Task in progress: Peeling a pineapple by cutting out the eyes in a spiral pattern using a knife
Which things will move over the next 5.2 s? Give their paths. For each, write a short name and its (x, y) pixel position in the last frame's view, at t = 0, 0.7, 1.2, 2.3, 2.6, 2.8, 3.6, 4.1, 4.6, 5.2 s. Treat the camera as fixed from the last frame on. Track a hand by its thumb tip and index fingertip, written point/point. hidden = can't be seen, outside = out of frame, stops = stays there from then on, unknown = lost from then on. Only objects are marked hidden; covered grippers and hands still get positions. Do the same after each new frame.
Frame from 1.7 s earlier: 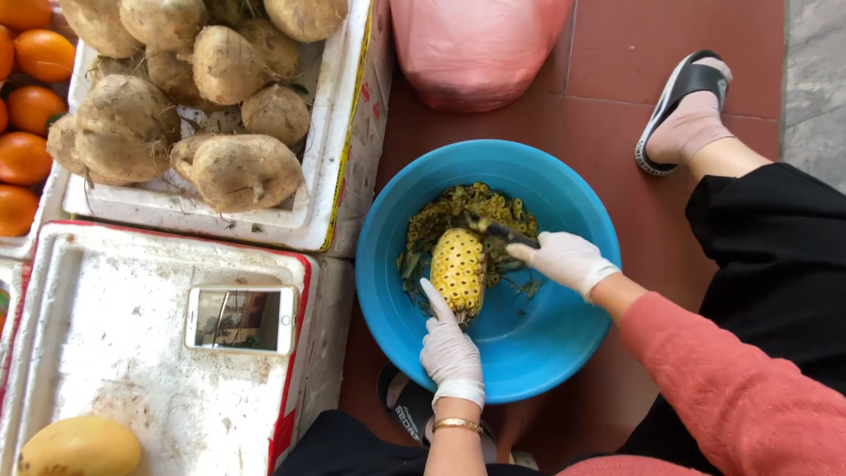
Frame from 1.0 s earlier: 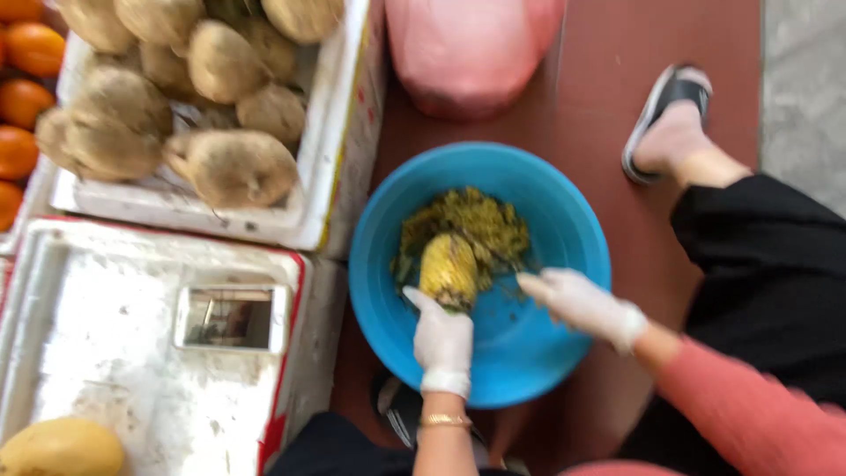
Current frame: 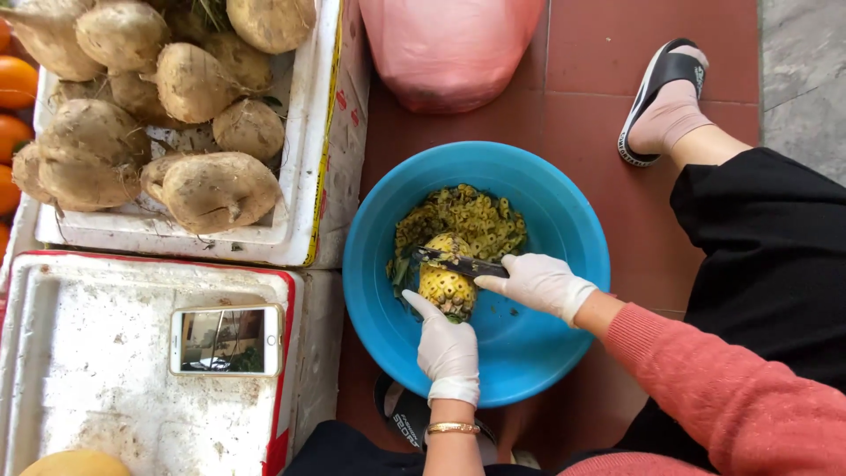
dark-bladed peeling knife with reddish handle: (476, 267) (480, 259) (476, 247) (475, 273) (482, 262) (478, 241) (479, 271) (489, 250) (480, 243) (492, 252)
right hand: (478, 280)/(515, 283) (484, 274)/(517, 281) (476, 253)/(505, 281) (481, 290)/(518, 294) (484, 273)/(517, 284) (474, 244)/(506, 272) (484, 288)/(524, 290) (495, 256)/(526, 281) (483, 256)/(514, 270) (515, 269)/(518, 283)

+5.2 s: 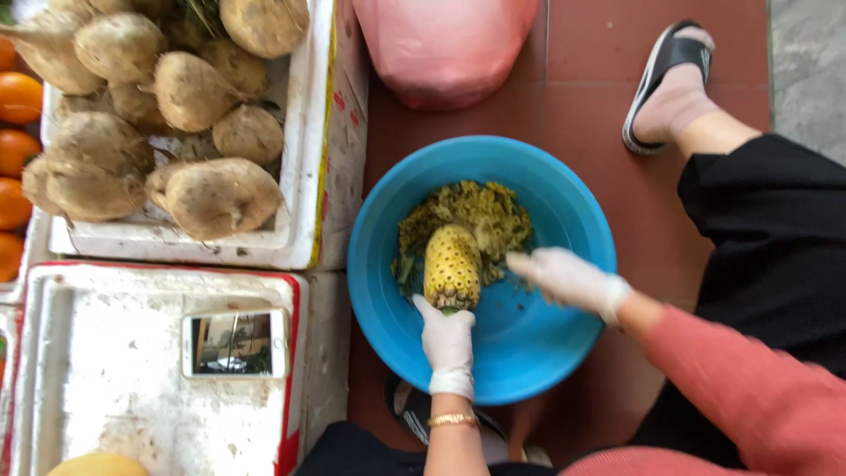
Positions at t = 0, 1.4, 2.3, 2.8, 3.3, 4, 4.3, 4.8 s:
dark-bladed peeling knife with reddish handle: (502, 253) (485, 245) (504, 269) (483, 264) (502, 241) (489, 247) (485, 232) (479, 265)
left hand: (467, 320)/(420, 293) (475, 322)/(427, 298) (474, 308)/(448, 293) (480, 310)/(438, 294) (473, 312)/(445, 296) (473, 323)/(444, 304) (474, 325)/(440, 304) (476, 319)/(439, 300)
right hand: (526, 268)/(530, 282) (480, 258)/(514, 267) (505, 280)/(533, 305) (485, 280)/(523, 282) (516, 250)/(521, 275) (483, 256)/(518, 270) (504, 249)/(516, 266) (482, 276)/(520, 276)

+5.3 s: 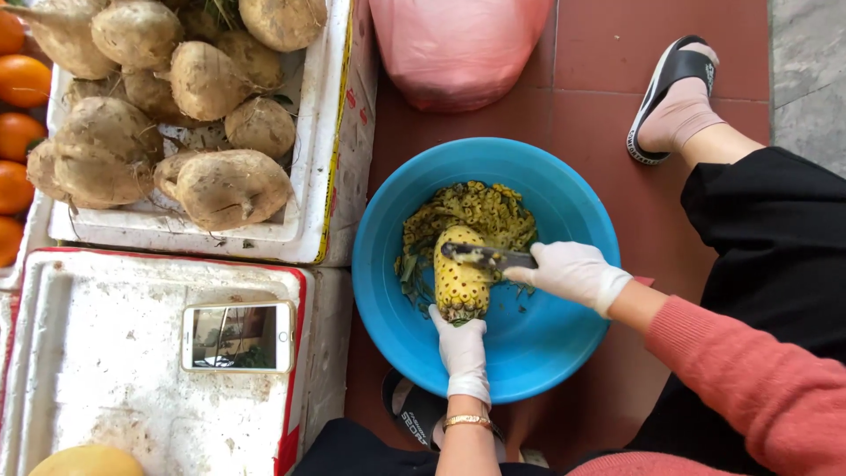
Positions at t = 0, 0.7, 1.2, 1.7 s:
dark-bladed peeling knife with reddish handle: (501, 258) (497, 242) (505, 250) (533, 308)
right hand: (505, 267)/(543, 270) (501, 253)/(536, 256) (506, 259)/(541, 260) (546, 291)/(566, 347)

